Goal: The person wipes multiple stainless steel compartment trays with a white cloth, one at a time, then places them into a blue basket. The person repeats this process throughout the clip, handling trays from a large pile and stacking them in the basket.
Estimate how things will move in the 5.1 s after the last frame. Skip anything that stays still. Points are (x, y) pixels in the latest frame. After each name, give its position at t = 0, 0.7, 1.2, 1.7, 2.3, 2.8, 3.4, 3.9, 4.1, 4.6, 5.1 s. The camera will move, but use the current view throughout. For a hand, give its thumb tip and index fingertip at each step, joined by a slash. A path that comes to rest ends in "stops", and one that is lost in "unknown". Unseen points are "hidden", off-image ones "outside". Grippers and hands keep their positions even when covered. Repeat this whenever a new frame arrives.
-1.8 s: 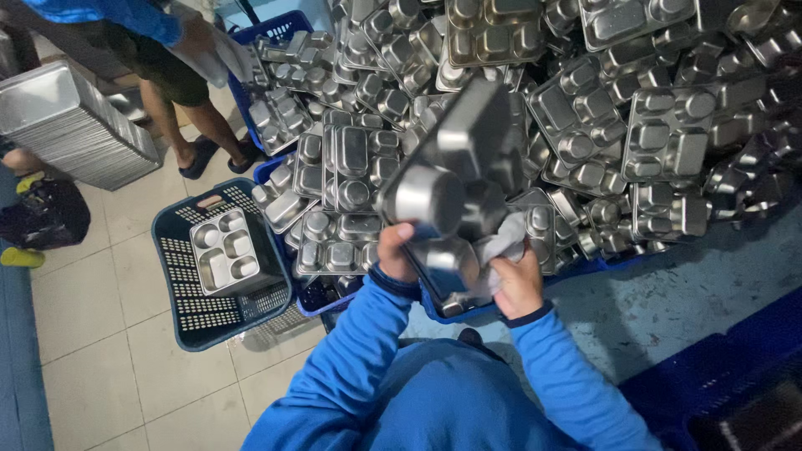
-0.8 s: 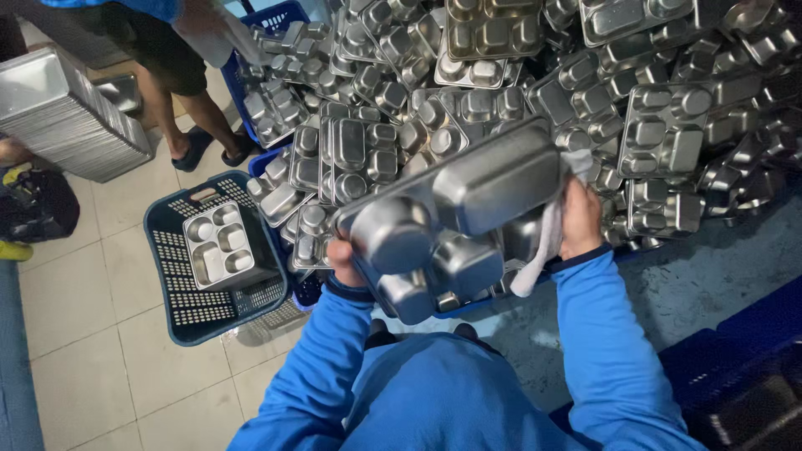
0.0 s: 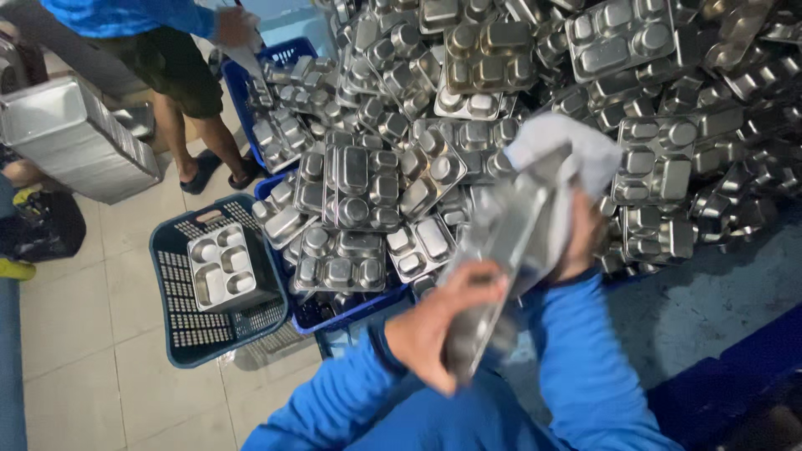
stainless steel compartment tray: (504, 263) (431, 246) (462, 213) (430, 215) (429, 211) (465, 238) (467, 217) (474, 198) (479, 200) (448, 178) (450, 207)
white cloth: (564, 169) (520, 274) (516, 174) (481, 248) (513, 221) (439, 220) (427, 286) (451, 261) (446, 332) (502, 251) (467, 261)
left hand: (459, 390)/(498, 297) (337, 293)/(374, 239) (461, 333)/(484, 234) (433, 309)/(467, 246) (388, 232)/(380, 205) (425, 238)/(422, 211) (390, 260)/(408, 213) (432, 246)/(427, 196) (441, 254)/(432, 197) (376, 237)/(371, 185) (387, 265)/(389, 209)
right hand: (564, 200)/(553, 190) (500, 259)/(485, 251) (513, 213)/(504, 194) (473, 239)/(463, 232) (486, 234)/(519, 213) (429, 273)/(421, 259) (445, 262)/(433, 224) (437, 303)/(431, 282) (438, 302)/(420, 286) (538, 266)/(531, 220) (480, 260)/(467, 235)

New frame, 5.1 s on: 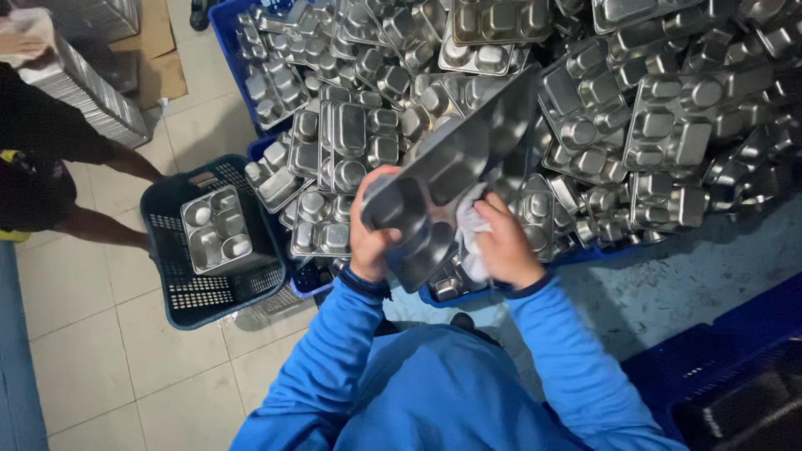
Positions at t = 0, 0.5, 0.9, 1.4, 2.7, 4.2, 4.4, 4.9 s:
stainless steel compartment tray: (457, 175) (474, 202) (449, 247) (440, 237) (448, 228) (418, 157) (439, 141) (439, 212)
white cloth: (472, 232) (595, 133) (516, 246) (482, 180) (481, 158) (541, 149) (471, 219) (613, 130)
left hand: (389, 239)/(391, 177) (399, 240)/(408, 178) (387, 266)/(409, 207) (405, 243)/(409, 202) (412, 232)/(415, 181) (362, 176)/(356, 107) (401, 183)/(384, 114) (359, 226)/(380, 197)
right hand: (487, 231)/(474, 204) (536, 170)/(534, 154) (525, 218)/(505, 196) (466, 230)/(453, 200) (456, 218)/(459, 175) (531, 157)/(531, 142) (470, 217)/(461, 211) (599, 165)/(638, 115)

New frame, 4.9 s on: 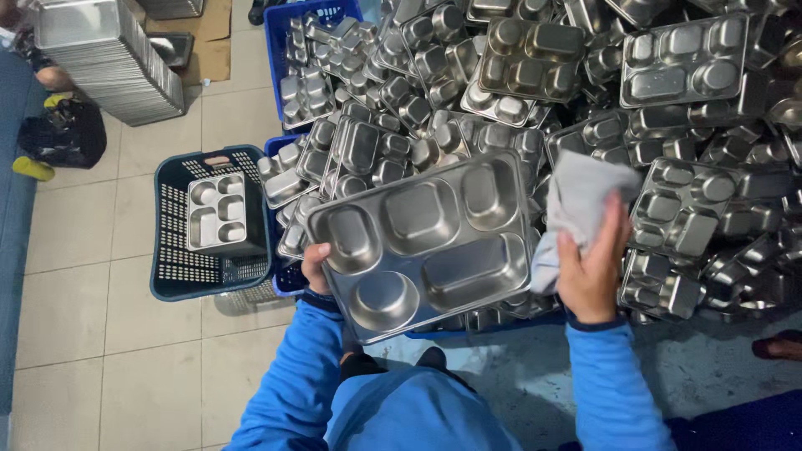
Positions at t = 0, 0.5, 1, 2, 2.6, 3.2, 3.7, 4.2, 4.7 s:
stainless steel compartment tray: (421, 246) (407, 264) (353, 281) (234, 227) (199, 198) stops
stainless steel compartment tray: (493, 270) (493, 270) (493, 270) (493, 270) (493, 270) (493, 270) (492, 260) (494, 254) (503, 258)
white cloth: (579, 210) (507, 258) (398, 289) (221, 273) (294, 278) (397, 257) (557, 301) (522, 258) (543, 279)
left hand: (322, 245)/(352, 220) (325, 251)/(346, 224) (229, 254)/(224, 253) (147, 265)/(139, 274) (276, 260)/(288, 264) (420, 300)/(423, 275) (473, 294)/(465, 274) (464, 256)/(442, 251) (446, 258)/(451, 262)
right hand: (561, 241)/(603, 202) (531, 244)/(511, 226) (370, 256)/(376, 255) (200, 249)/(219, 239) (290, 261)/(290, 239) (439, 278)/(419, 272) (570, 329)/(572, 302) (507, 252)/(548, 261) (557, 279)/(562, 278)

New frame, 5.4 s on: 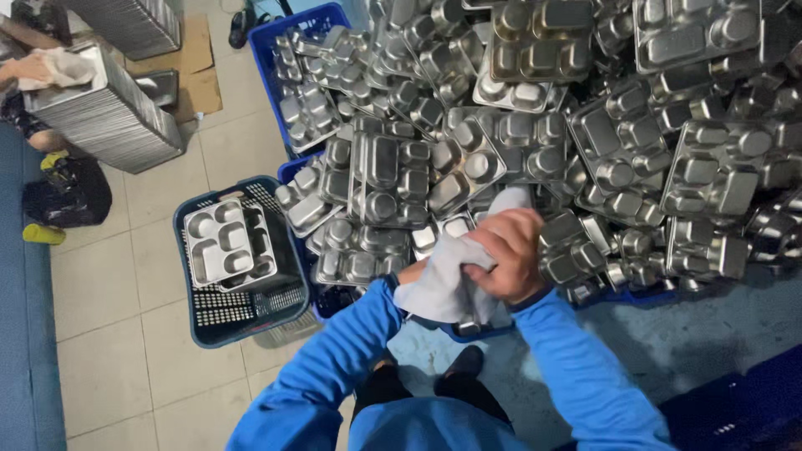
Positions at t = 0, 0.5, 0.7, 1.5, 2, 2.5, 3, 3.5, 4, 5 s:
stainless steel compartment tray: (482, 257) (450, 269) (464, 265) (492, 237) (469, 216) (481, 227) (452, 225) (488, 256) (483, 268) (418, 228)
white cloth: (451, 276) (429, 284) (442, 275) (489, 264) (457, 295) (503, 264) (511, 266) (563, 238) (584, 229) (530, 235)
left hand: (454, 277)/(484, 254) (438, 281)/(452, 255) (450, 284)/(460, 252) (457, 259)/(475, 231) (441, 251)/(460, 231) (427, 248)/(462, 231) (386, 255)/(419, 218) (415, 297)/(450, 260) (419, 315)/(447, 256) (340, 269)/(350, 213)
right hand: (460, 269)/(474, 235) (445, 297)/(466, 239) (454, 301)/(486, 238) (506, 280)/(517, 242) (460, 326)/(471, 281) (511, 277)/(493, 244) (504, 283)/(513, 253) (555, 221)/(555, 206) (642, 204)/(609, 183) (540, 229)/(512, 222)

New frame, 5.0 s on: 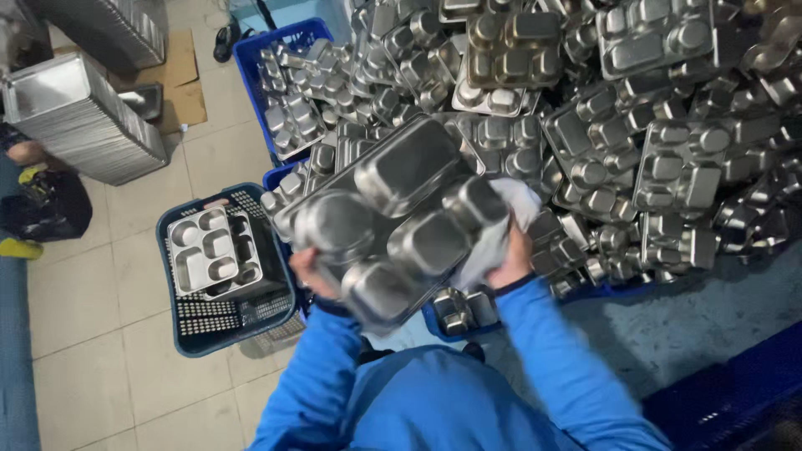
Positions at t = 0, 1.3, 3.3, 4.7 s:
stainless steel compartment tray: (391, 219) (430, 206) (417, 207) (209, 231)
white cloth: (501, 228) (530, 209) (446, 261) (253, 278)
left hand: (313, 256)/(325, 206) (381, 249)/(389, 226) (353, 224)/(368, 213) (214, 279)/(195, 289)
right hand: (510, 221)/(485, 216) (488, 217)/(488, 189) (477, 238)/(467, 230) (244, 254)/(251, 245)

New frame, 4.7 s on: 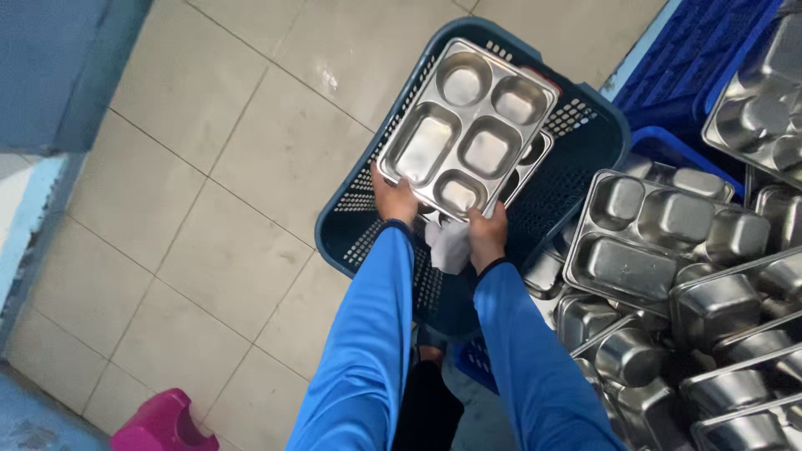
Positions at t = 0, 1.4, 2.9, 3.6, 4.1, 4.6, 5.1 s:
stainless steel compartment tray: (467, 129) (485, 333) stops
white cloth: (447, 243) outside outside outside outside outside outside
left hand: (402, 177)/(372, 162) outside outside outside unknown
right hand: (470, 205)/(485, 194) outside outside outside outside outside outside

